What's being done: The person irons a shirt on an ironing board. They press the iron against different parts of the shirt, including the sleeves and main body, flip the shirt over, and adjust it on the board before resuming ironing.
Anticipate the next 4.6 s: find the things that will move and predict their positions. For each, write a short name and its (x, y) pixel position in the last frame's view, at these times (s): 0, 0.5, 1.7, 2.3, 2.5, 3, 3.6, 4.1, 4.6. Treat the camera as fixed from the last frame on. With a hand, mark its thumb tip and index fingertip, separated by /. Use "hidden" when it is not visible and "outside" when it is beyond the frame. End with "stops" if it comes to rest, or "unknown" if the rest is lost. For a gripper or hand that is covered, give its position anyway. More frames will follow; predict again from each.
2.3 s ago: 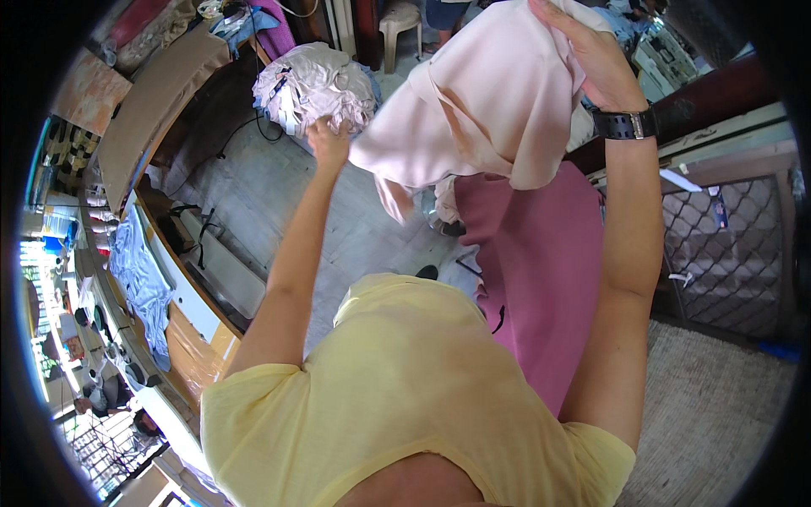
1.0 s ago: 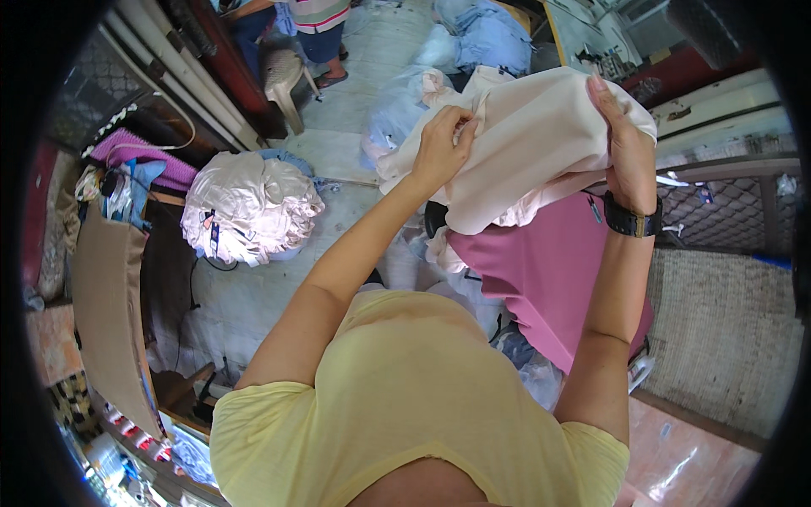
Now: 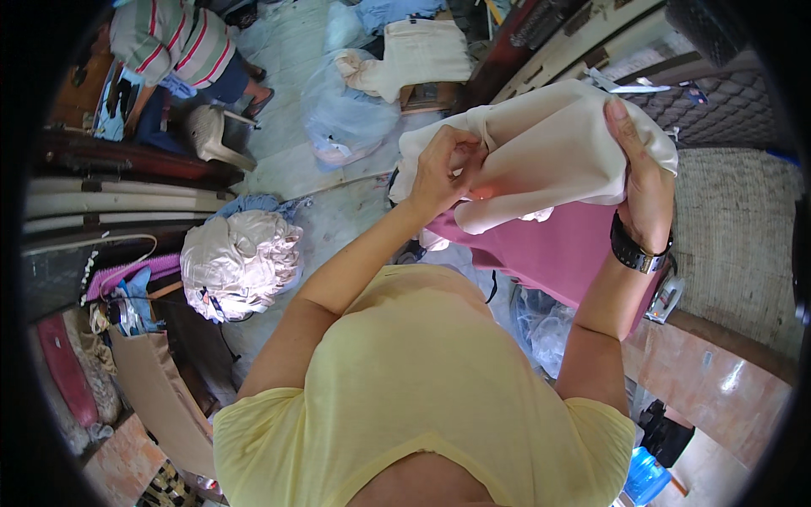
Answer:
pale pink pressed shirt: (539, 155) (574, 176) (565, 220) (533, 168) (505, 70) outside (327, 8) outside (381, 4)
left hand: (475, 151)/(473, 141) (500, 123)/(500, 124) (437, 167)/(431, 180) (365, 68)/(379, 59) outside unknown
right hand: (614, 105)/(598, 104) (651, 149)/(641, 143) (659, 217)/(659, 194) (708, 187)/(703, 172) (702, 104)/(692, 88) outside outside outside outside

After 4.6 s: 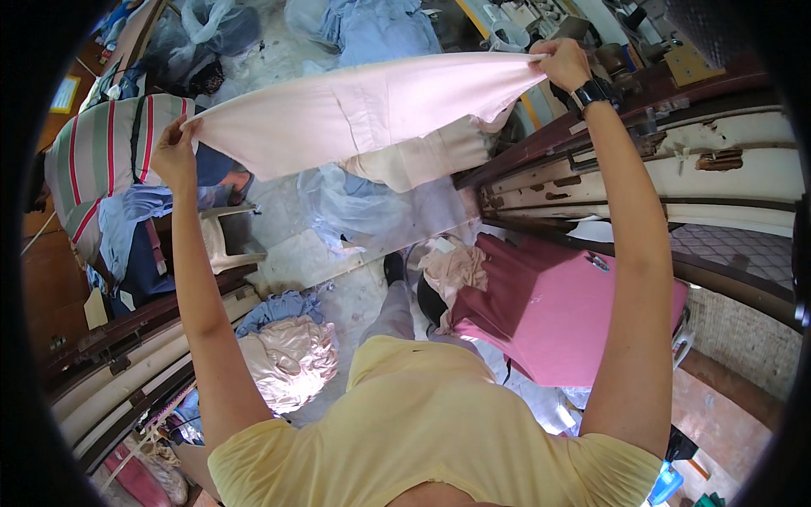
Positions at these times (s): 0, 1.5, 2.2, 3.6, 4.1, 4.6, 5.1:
pale pink pressed shirt: (374, 108) (422, 142) (440, 144) stops
pale pink wrinkled shirt with tag: (452, 267) (452, 267) (452, 269) (472, 323) (491, 354) (424, 438) (555, 458)
left hand: (190, 122)/(182, 119) (362, 214)/(364, 206) (436, 288)/(438, 275) (433, 289)/(432, 283) (404, 290)/(407, 291) (449, 338)/(452, 347) (480, 384)/(481, 364)
right hand: (529, 64)/(531, 53) (506, 139)/(510, 138) (446, 311)/(449, 301) (514, 368)/(517, 355) (520, 412)/(530, 400) (539, 477)/(544, 461) outside/(602, 497)

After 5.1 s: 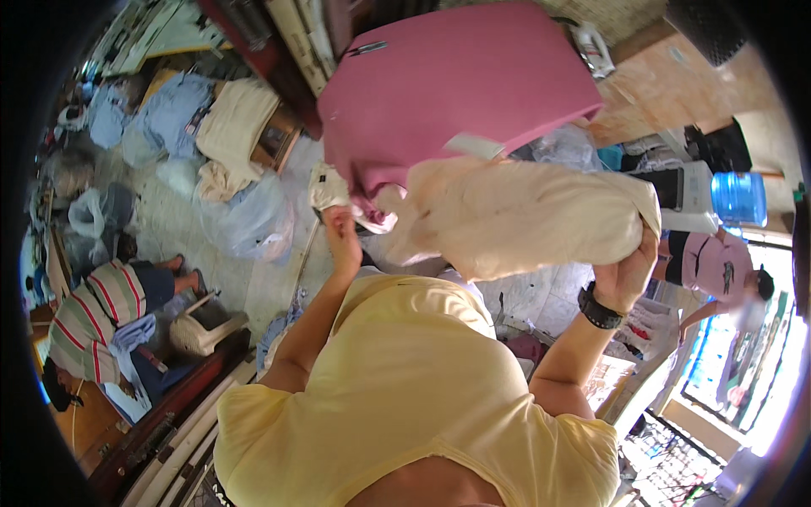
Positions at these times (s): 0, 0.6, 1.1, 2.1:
pale pink wrinkled shirt with tag: (520, 215) (617, 149) (538, 64) (522, 56)
left hand: (372, 221)/(366, 209) (577, 90)/(564, 80) (456, 51)/(439, 36) (470, 115)/(460, 99)
right hand: (650, 226)/(634, 194) (696, 63)/(682, 50) (556, 68)/(553, 56) (537, 84)/(535, 79)

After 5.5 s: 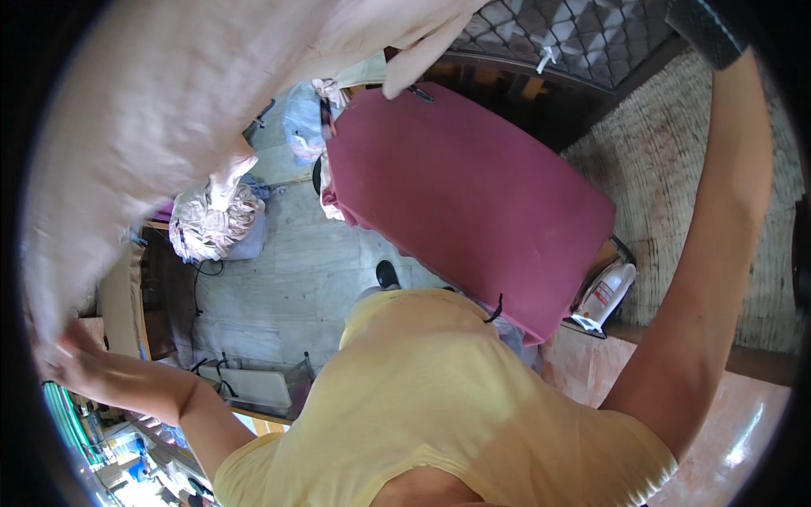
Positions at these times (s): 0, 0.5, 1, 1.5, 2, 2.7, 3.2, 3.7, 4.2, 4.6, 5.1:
pale pink wrinkled shirt with tag: (190, 95) (475, 195) (471, 204) (472, 198) (469, 192) (474, 177) (481, 186) (476, 196) (459, 184) (476, 189) (487, 201)
left hand: (78, 333)/(66, 305) (488, 337)/(492, 332) (464, 254)/(466, 233) (359, 178)/(353, 178) (376, 122)/(370, 115) (427, 80)/(429, 63) (512, 94)/(532, 95) (433, 149)/(438, 138) (399, 102)/(395, 95) (429, 97)/(425, 91) (488, 117)/(485, 113)
right hand: outside (631, 167)/(625, 167) (582, 228)/(596, 216) (523, 322)/(531, 328) (540, 333)/(555, 338) (523, 144)/(535, 137) (483, 135)/(488, 122) (498, 119)/(491, 113) (498, 107)/(506, 111) (587, 183)/(600, 192) (602, 216)/(608, 221)

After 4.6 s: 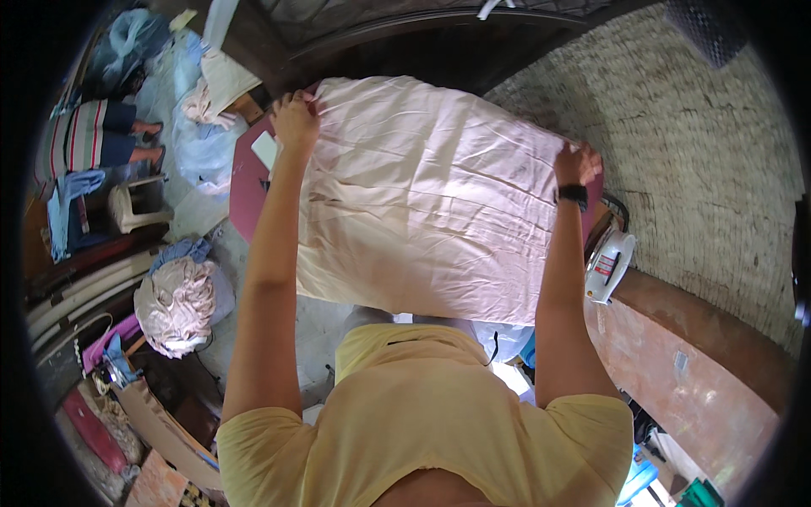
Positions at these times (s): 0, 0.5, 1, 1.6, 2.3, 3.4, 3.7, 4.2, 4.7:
pale pink wrinkled shirt with tag: (431, 196) (448, 207) (469, 207) (476, 219) (455, 211) (423, 208) (420, 217) (435, 215) (424, 211)
left hand: (324, 96)/(316, 91) (413, 89)/(406, 84) (443, 87)/(431, 65) (559, 126)/(537, 131) (465, 227)/(473, 218) (279, 234)/(262, 228) (352, 192)/(358, 184) (317, 162)/(320, 163) (223, 263)/(209, 268)
right hand: (559, 138)/(575, 144) (584, 176)/(591, 178) (525, 304)/(539, 301) (502, 330)/(504, 326) (553, 248)/(570, 247) (551, 299)/(559, 303) (469, 234)/(473, 221) (390, 224)/(384, 209) (393, 228)/(386, 210)

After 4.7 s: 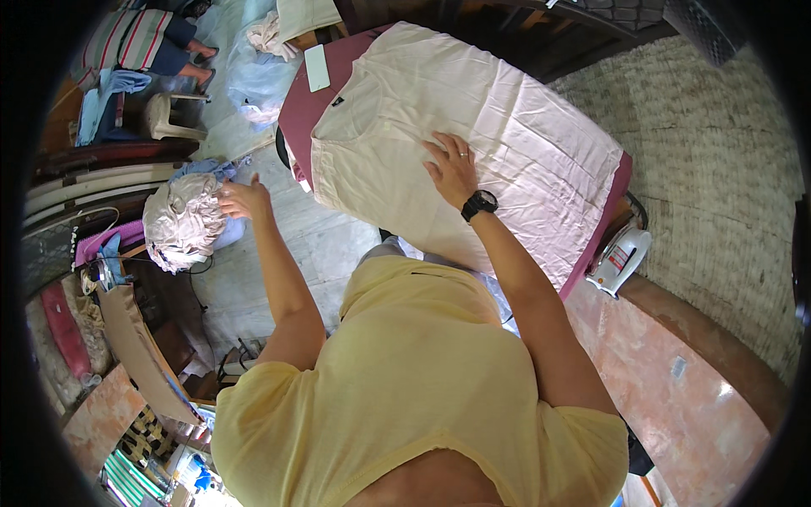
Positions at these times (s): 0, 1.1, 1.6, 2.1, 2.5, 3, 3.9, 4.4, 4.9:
pale pink wrinkled shirt with tag: (463, 152) (469, 166) (484, 167) (517, 184) (524, 187) (509, 179) (507, 165) (466, 158) (463, 159)
white clothes iron: (620, 259) (620, 259) (620, 259) (620, 259) (620, 259) (612, 253) (589, 212) (598, 230) (589, 222)
left hand: (251, 170)/(235, 172) (323, 183)/(309, 186) (461, 171)/(466, 156) (580, 208)/(582, 206) (556, 256)/(582, 235) (601, 159)/(613, 162) (526, 148)/(537, 141) (369, 118)/(356, 108) (382, 98)/(360, 102)
right hand: (429, 163)/(427, 144) (540, 294)/(536, 296) (545, 294)/(547, 299) (535, 294)/(541, 301) (557, 300)/(563, 304) (634, 233)/(638, 233) (590, 196)/(600, 217) (595, 234)/(606, 220) (585, 225)/(595, 210)

